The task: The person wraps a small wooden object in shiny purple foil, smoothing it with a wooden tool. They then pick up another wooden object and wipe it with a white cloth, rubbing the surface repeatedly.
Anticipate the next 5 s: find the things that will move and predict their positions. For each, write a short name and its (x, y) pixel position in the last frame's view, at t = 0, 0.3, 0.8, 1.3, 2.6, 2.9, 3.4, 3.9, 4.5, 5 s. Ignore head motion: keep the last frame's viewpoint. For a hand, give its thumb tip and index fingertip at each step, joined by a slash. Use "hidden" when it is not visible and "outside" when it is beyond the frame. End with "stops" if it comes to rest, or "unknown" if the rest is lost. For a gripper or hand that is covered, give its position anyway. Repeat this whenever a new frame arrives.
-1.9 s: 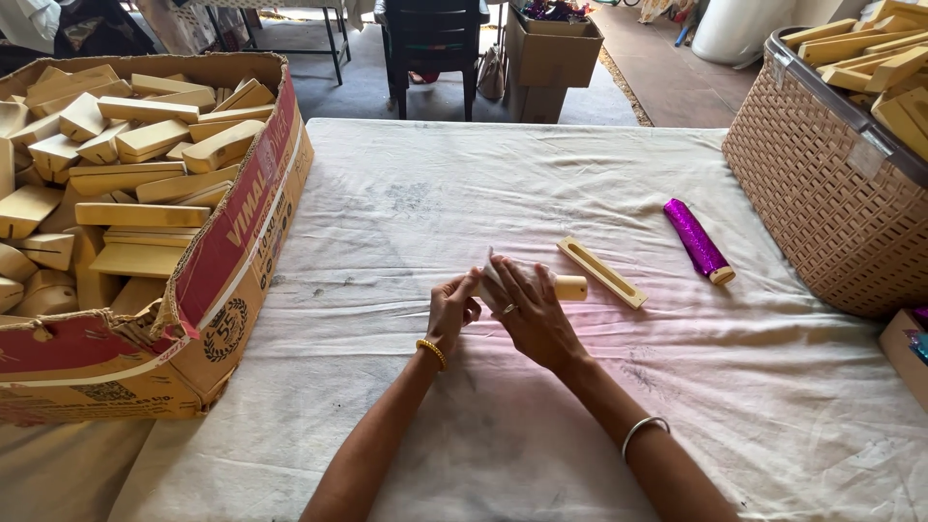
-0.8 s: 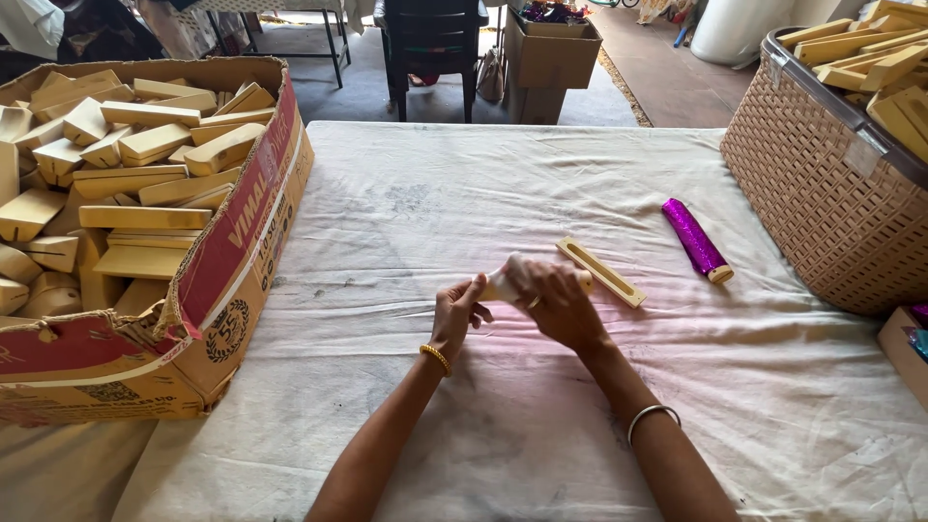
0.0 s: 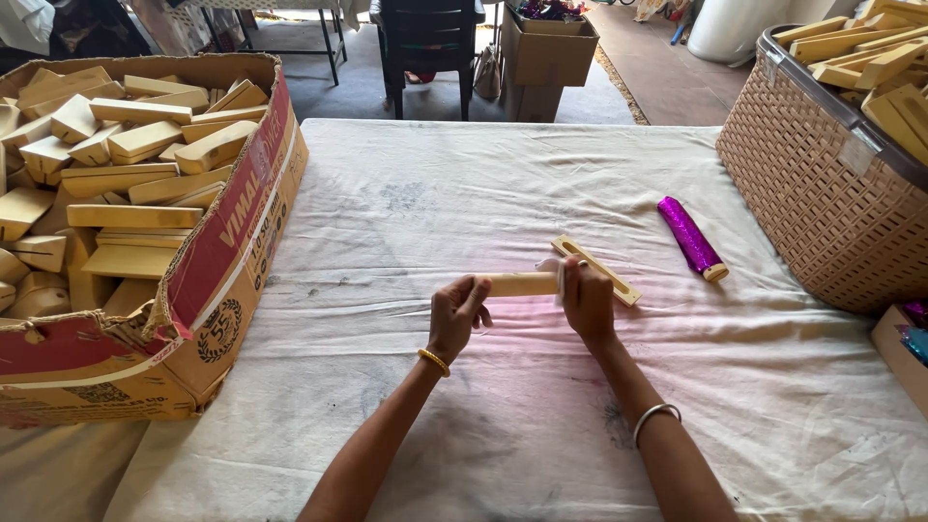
slotted wooden block: (522, 284) (527, 287) (529, 285) (498, 270) (505, 300) (517, 311) (505, 304) (488, 303) (494, 308) (497, 315)
small white cloth: (557, 278) (563, 278) (564, 273) (511, 331) (486, 313) (525, 317) (529, 308) (512, 304) (539, 303) (542, 313)
left hand: (481, 278)/(494, 286) (505, 294)/(500, 299) (492, 288)/(489, 291) (503, 296)/(497, 272) (488, 298)/(500, 310) (523, 317)/(502, 324) (503, 312)/(489, 306) (481, 292)/(488, 259) (503, 308)/(486, 257) (508, 315)/(499, 275)
right hand: (569, 261)/(564, 282) (592, 255)/(570, 284) (594, 250)/(577, 268) (510, 291)/(495, 301) (491, 304)/(486, 294) (519, 300)/(531, 299) (520, 290)/(547, 305) (513, 308)/(522, 292) (527, 293)/(535, 291) (513, 305)/(519, 296)

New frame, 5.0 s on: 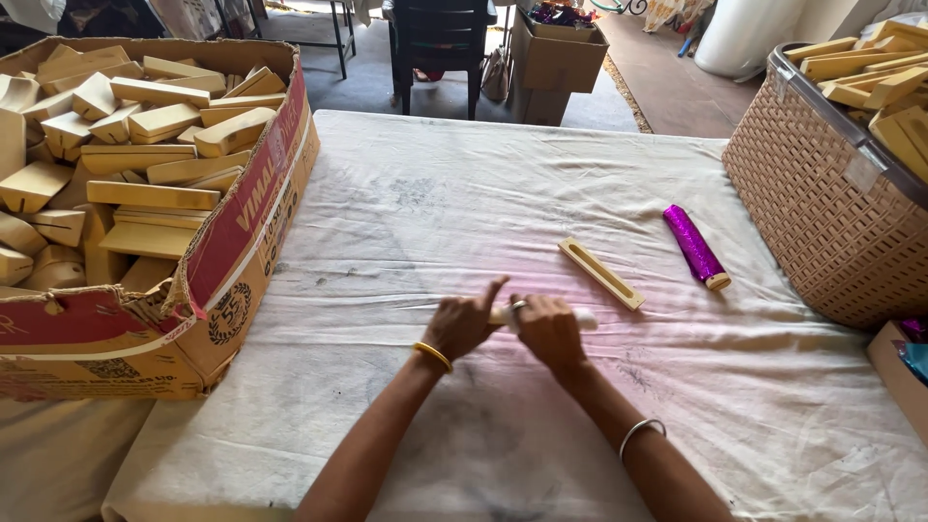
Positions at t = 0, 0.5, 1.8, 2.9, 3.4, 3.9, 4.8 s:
slotted wooden block: (500, 316) (491, 305) (507, 306) (494, 298) stops
small white cloth: (544, 316) (544, 305) (559, 285) (553, 294) (559, 265) (518, 300) (540, 305)
left hand: (510, 317)/(504, 276) (481, 304)/(470, 295) (501, 312)/(475, 310) (489, 300)/(459, 305) (487, 298)/(470, 276) (471, 285)/(484, 255) (492, 304)/(470, 304)
right hand: (516, 307)/(522, 298) (520, 313)/(527, 297) (564, 268)/(554, 285) (539, 306)/(559, 269) (558, 273)/(572, 266) (529, 299)/(528, 286) (538, 301)/(545, 287)

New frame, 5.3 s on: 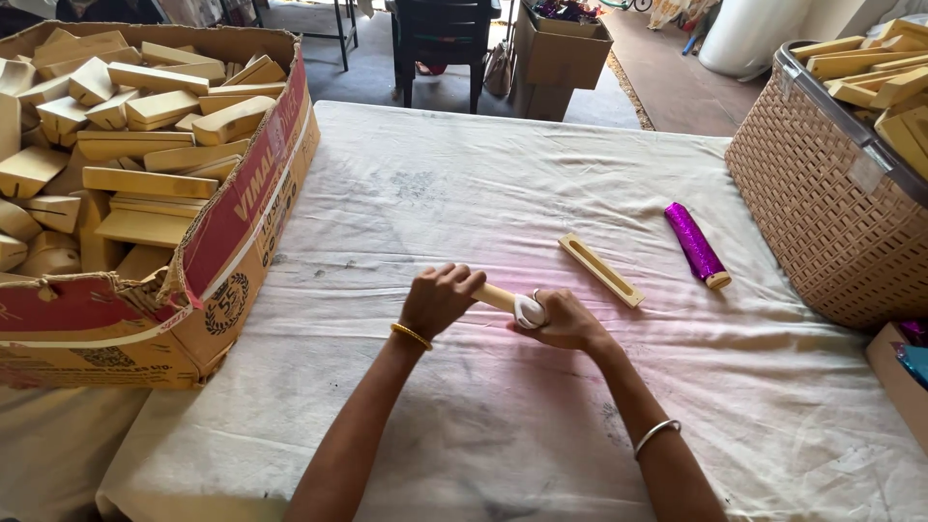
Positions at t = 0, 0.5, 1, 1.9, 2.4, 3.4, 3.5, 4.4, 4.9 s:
slotted wooden block: (493, 296) (496, 284) (485, 263) (510, 286) (514, 288) (512, 293) (516, 292) (519, 292) (511, 298)
small white cloth: (528, 310) (547, 296) (526, 297) (534, 266) (541, 267) (510, 296) (504, 300) (502, 287) (520, 284)
left hand: (483, 289)/(474, 281) (485, 289)/(473, 286) (508, 290)/(504, 271) (494, 286)/(496, 286) (498, 285)/(500, 287) (502, 284)/(502, 297) (499, 284)/(497, 290) (490, 280)/(496, 304) (485, 281)/(482, 269)
right hand: (512, 326)/(529, 314) (532, 301)/(553, 278) (516, 295)/(522, 273) (549, 274)/(540, 261) (548, 273)/(548, 265) (503, 305)/(509, 301) (495, 310)/(500, 306) (507, 292)/(507, 280) (503, 317)/(510, 273)

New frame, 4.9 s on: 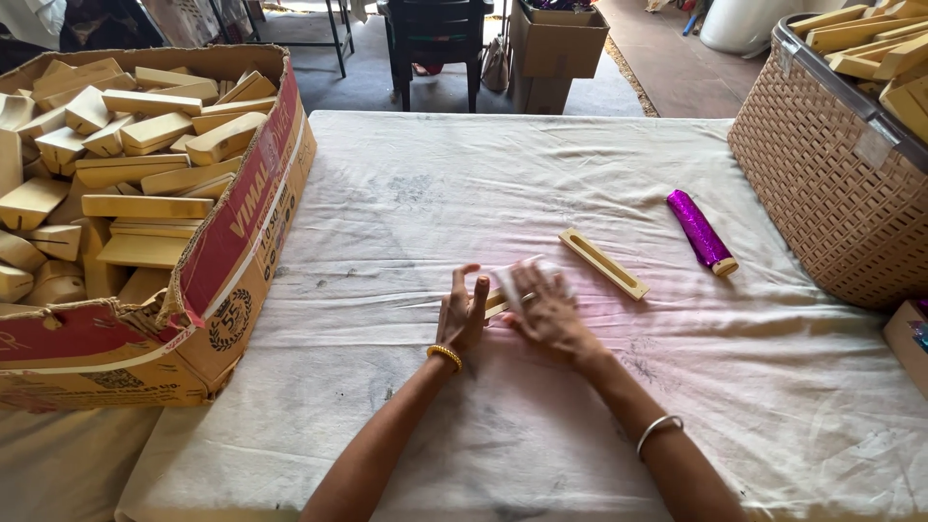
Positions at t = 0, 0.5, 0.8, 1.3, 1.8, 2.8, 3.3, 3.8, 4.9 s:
slotted wooden block: (510, 296) (513, 289) (519, 285) (536, 297) (523, 296) (524, 301) (510, 293) (509, 295) (453, 252)
slotted wooden block: (603, 264) (603, 264) (603, 264) (603, 264) (603, 264) (603, 264) (603, 264) (603, 264) (571, 266)
small white cloth: (519, 281) (532, 276) (520, 282) (563, 276) (568, 272) (492, 298) (530, 280) (519, 283) (561, 273)
left hand: (482, 280)/(481, 269) (490, 273)/(476, 263) (472, 266)/(479, 261) (512, 302)/(515, 292) (480, 274)/(498, 284) (466, 267)/(483, 277) (457, 261)/(480, 272) (448, 258)/(484, 273) (480, 294)/(475, 268)
right hand: (504, 315)/(508, 271) (539, 278)/(527, 255) (486, 313)/(478, 280) (575, 259)/(561, 278) (580, 261)/(567, 265) (483, 329)/(468, 302) (535, 290)/(521, 274) (528, 300)/(514, 265) (584, 278)/(569, 259)

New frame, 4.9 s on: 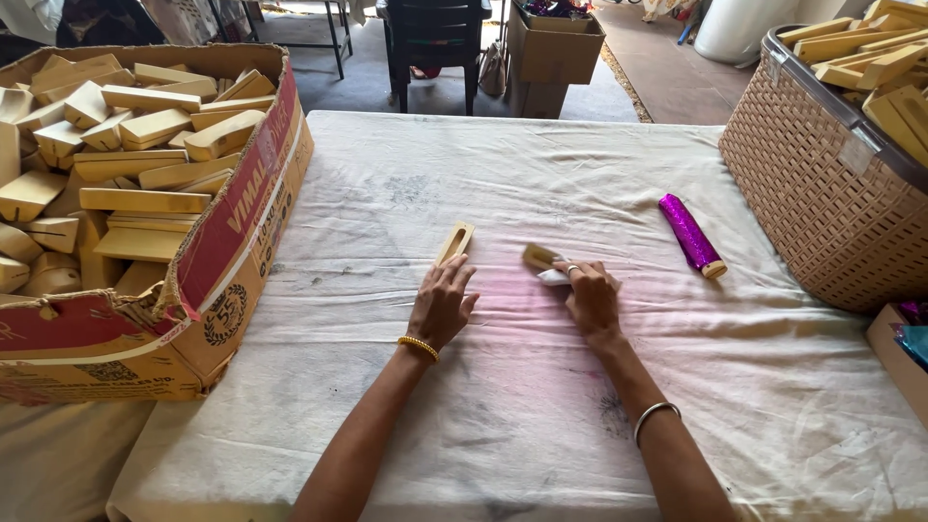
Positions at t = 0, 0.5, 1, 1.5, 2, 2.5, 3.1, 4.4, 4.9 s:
slotted wooden block: (566, 268) (524, 289) (524, 289) (528, 290) (531, 293) (525, 291) (526, 292) (535, 287) (534, 287)
small white cloth: (555, 276) (549, 277) (543, 285) (511, 301) (518, 292) (551, 275) (540, 286) (492, 299) (500, 288)
left hand: (475, 295)/(470, 269) (501, 313)/(496, 288) (498, 321)/(495, 268) (493, 314)/(500, 271) (499, 321)/(498, 266) (499, 318)/(497, 271) (500, 320)/(496, 270) (489, 307)/(475, 256) (501, 307)/(482, 261)
right hand: (578, 281)/(564, 262) (543, 292)/(534, 279) (538, 294)/(537, 286) (511, 296)/(509, 298) (527, 305)/(525, 296) (551, 288)/(554, 278) (545, 290)/(551, 289) (502, 307)/(483, 279) (523, 300)/(499, 271)

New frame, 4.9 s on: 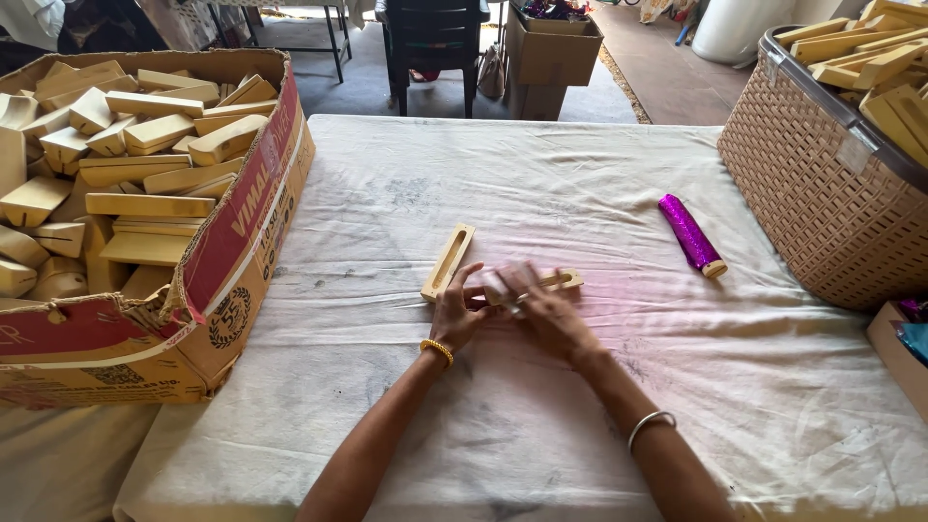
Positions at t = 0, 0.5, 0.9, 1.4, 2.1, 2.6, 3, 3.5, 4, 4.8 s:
small white cloth: (499, 287) (567, 266) (496, 288) (496, 300) (500, 295) (597, 260) (521, 289) (557, 269) (533, 286) (557, 276)
left hand: (500, 306)/(480, 260) (496, 297)/(481, 265) (488, 301)/(475, 260) (493, 304)/(485, 279) (496, 305)/(489, 284) (495, 290)/(489, 284) (474, 273)/(486, 279) (486, 284)/(489, 282) (475, 274)/(485, 287) (487, 284)/(488, 280)
right hand: (522, 299)/(498, 270) (566, 281)/(560, 252) (505, 302)/(483, 280) (502, 301)/(494, 293) (510, 302)/(500, 292) (592, 256)/(601, 251) (487, 320)/(482, 289) (536, 286)/(530, 263) (524, 286)/(517, 268) (545, 277)/(541, 262)

